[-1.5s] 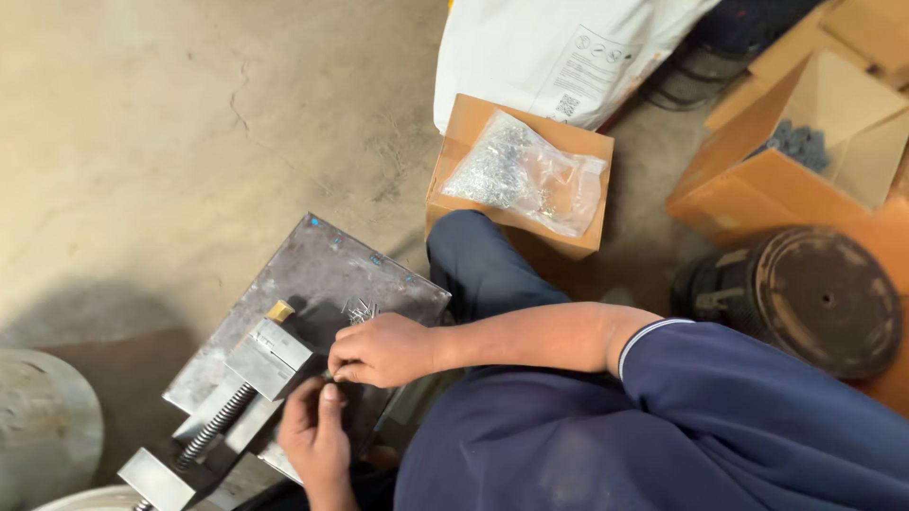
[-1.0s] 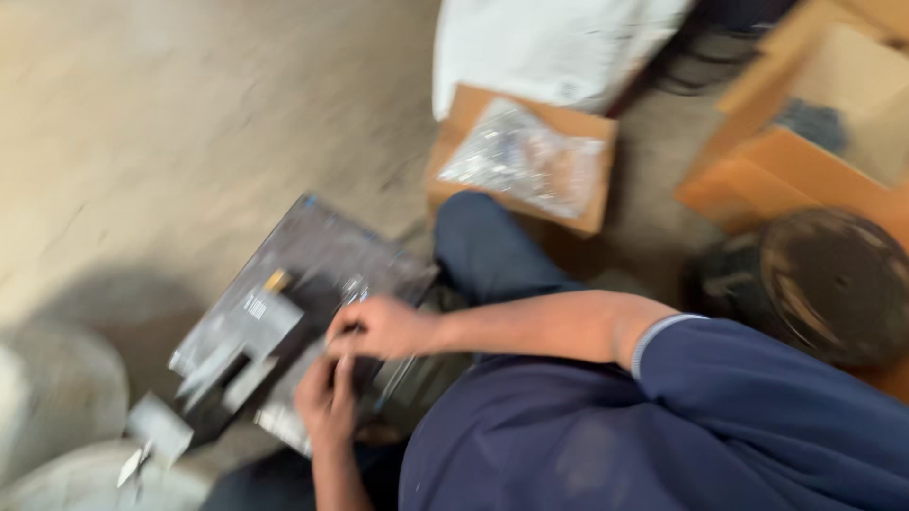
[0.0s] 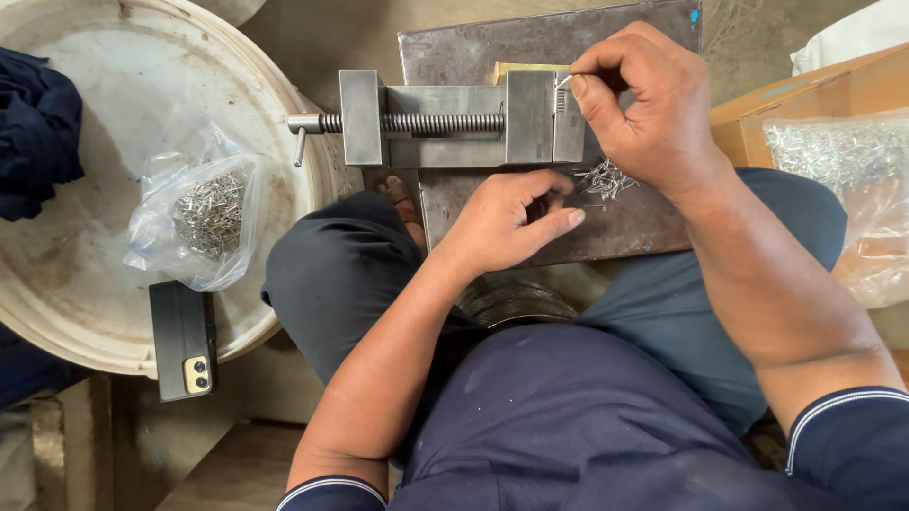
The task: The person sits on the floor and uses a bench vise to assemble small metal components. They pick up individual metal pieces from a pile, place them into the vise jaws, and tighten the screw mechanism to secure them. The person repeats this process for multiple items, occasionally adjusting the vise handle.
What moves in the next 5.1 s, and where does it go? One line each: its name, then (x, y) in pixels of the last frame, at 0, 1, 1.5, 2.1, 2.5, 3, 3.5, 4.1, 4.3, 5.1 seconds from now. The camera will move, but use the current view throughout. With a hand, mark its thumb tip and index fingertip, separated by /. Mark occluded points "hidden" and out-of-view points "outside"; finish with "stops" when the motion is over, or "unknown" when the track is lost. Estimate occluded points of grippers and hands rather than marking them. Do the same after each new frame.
small silver metal pin: hidden hidden hidden (569, 188) (566, 183) (558, 106) (559, 102) (558, 103) (551, 106) hidden
left hand: (576, 220)/(566, 200) (565, 207)/(563, 200) (574, 205)/(568, 193) (570, 205)/(556, 194) (553, 185)/(554, 206) (569, 203)/(560, 205) (574, 209)/(562, 209) (574, 210)/(562, 208) (574, 209)/(562, 207) (567, 196)/(561, 197)
right hand: (583, 76)/(587, 79) (599, 197)/(609, 181) (585, 181)/(597, 177) (593, 180)/(587, 181) (577, 186)/(585, 178) (573, 103)/(582, 103) (569, 98)/(582, 102) (568, 103)/(577, 102) (567, 107)/(571, 105) (634, 202)/(634, 196)

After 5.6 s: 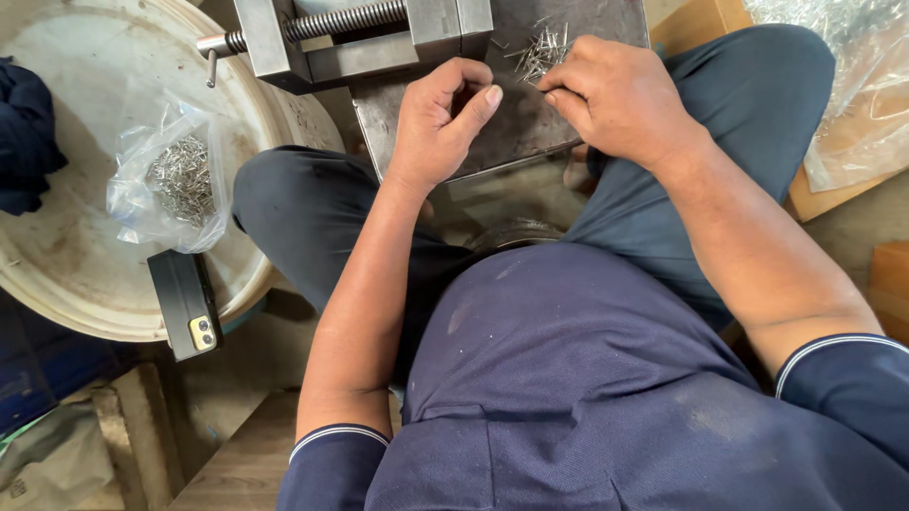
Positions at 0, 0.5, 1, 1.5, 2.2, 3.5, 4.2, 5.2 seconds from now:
small silver metal pin: hidden (513, 91) (469, 6) outside hidden hidden hidden hidden
left hand: (497, 93)/(487, 90) (503, 102)/(494, 101) (459, 77)/(473, 72) (472, 83)/(477, 82) (469, 84)/(469, 81) (477, 91)/(468, 86) (487, 89)/(478, 84) (458, 122)/(458, 109)
right hand: (548, 99)/(549, 91) (524, 90)/(521, 88) outside outside (573, 60)/(572, 53) (555, 70)/(557, 69) (552, 73)/(560, 76) (535, 108)/(544, 98)

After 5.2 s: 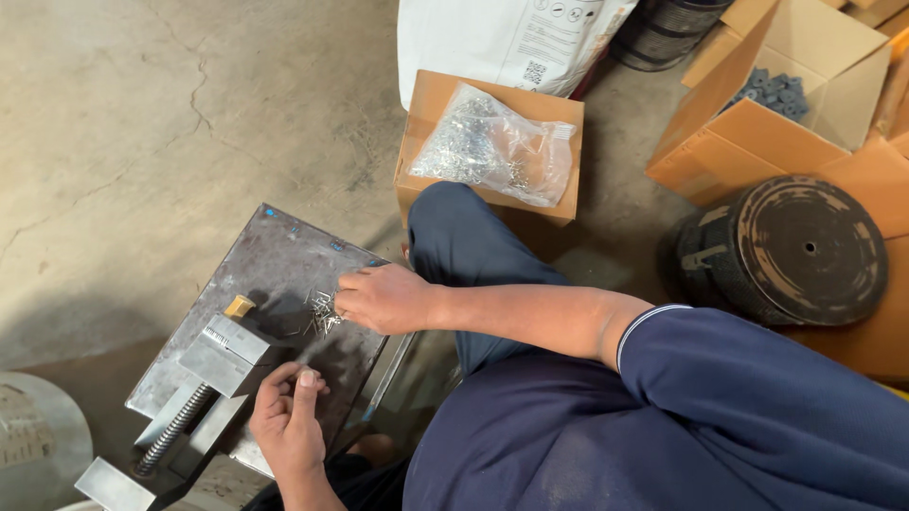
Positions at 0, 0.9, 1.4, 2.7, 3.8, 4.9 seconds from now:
small silver metal pin: hidden hidden (326, 308) (195, 336) hidden hidden
left hand: (311, 375)/(305, 366) (289, 358)/(282, 355) (293, 361)/(286, 358) (278, 369)/(284, 360) (273, 371)/(276, 367) (280, 372)/(300, 369)
right hand: (349, 321)/(348, 311) (334, 306)/(310, 292) (338, 307)/(336, 304) (201, 325)/(200, 325) (343, 277)/(337, 275) (303, 339)/(308, 340)

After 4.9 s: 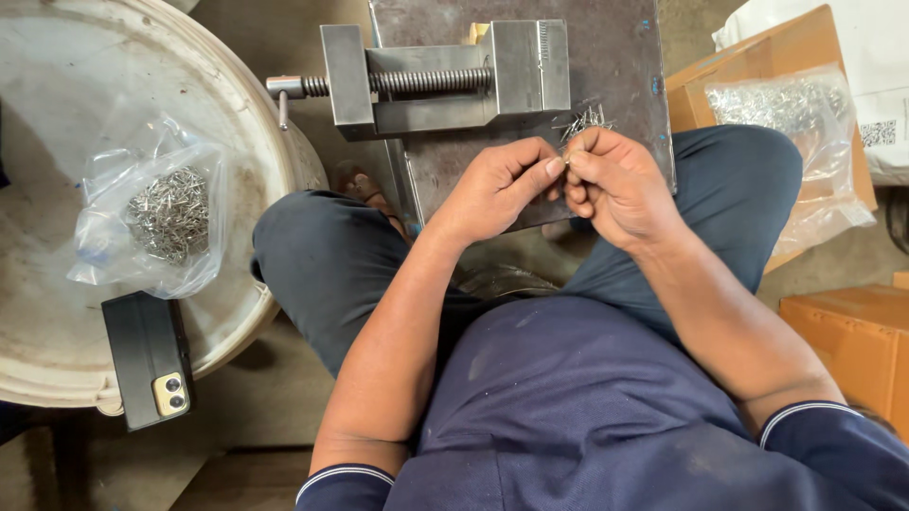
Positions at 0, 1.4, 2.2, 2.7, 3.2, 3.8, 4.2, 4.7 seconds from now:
small silver metal pin: (565, 160) (547, 65) (549, 77) hidden hidden hidden hidden hidden
left hand: (560, 162)/(560, 177) (562, 171)/(556, 160) (563, 171)/(557, 157) (556, 166)/(552, 159) (544, 151)/(536, 163) (568, 161)/(556, 167) (576, 163)/(567, 152) (576, 205)/(603, 168)
right hand: (581, 156)/(580, 161) (564, 61)/(571, 69) (564, 73)/(572, 77) (603, 100)/(606, 91) (615, 128)/(617, 123) (599, 154)/(599, 147) (648, 146)/(648, 141) (612, 176)/(615, 171)

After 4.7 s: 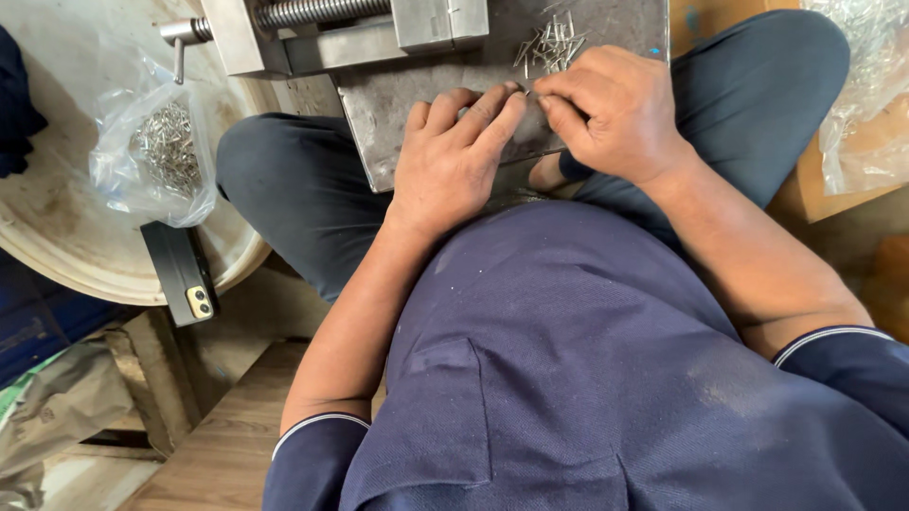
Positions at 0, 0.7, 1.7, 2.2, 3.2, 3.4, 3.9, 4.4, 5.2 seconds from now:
small silver metal pin: (530, 94) (513, 107) (443, 15) hidden hidden hidden hidden hidden hidden
small silver metal pin: hidden hidden hidden hidden (492, 112) (485, 118) outside hidden hidden
left hand: (500, 139)/(517, 92) (493, 143)/(493, 90) (472, 132)/(465, 96) (476, 132)/(466, 103) (489, 133)/(475, 142) (483, 137)/(481, 130) (482, 137)/(478, 107) (479, 130)/(472, 99) (490, 135)/(482, 110)
right hand: (547, 98)/(548, 92) (524, 111)/(528, 101) (466, 16)/(461, 12) (586, 70)/(586, 60) (500, 110)/(510, 102) (500, 110)/(506, 104) outside outside (553, 88)/(559, 69)

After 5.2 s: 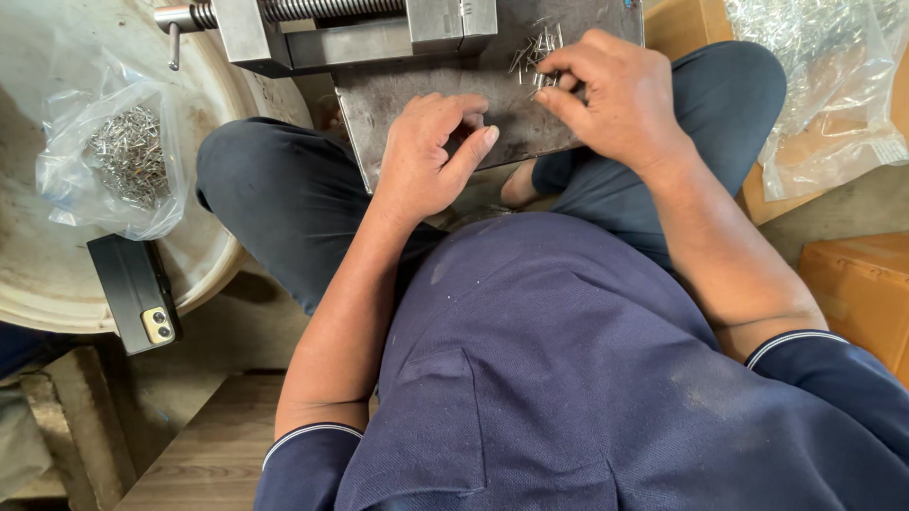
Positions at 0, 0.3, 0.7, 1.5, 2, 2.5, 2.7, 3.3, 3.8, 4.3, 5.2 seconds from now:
small silver metal pin: hidden hidden hidden (524, 82) (501, 88) (494, 84) (500, 86) (509, 85) outside hidden hidden
small silver metal pin: hidden hidden hidden hidden hidden hidden hidden hidden (497, 91) (487, 87) outside
left hand: (493, 134)/(485, 111) (490, 137)/(482, 111) (491, 138)/(483, 112) (492, 128)/(481, 95) (492, 106)/(490, 84) (487, 98)/(476, 98) (491, 101)/(478, 103) (490, 103)/(478, 105) (490, 103)/(469, 112) (481, 101)/(473, 101) (483, 103)/(472, 84)
right hand: (546, 95)/(551, 77) (545, 92)/(550, 66) (535, 92)/(546, 77) (532, 86)/(542, 83) (512, 85)/(523, 82) (526, 63)/(515, 65) (517, 83)/(522, 78) (529, 76)/(530, 76) outside outside outside

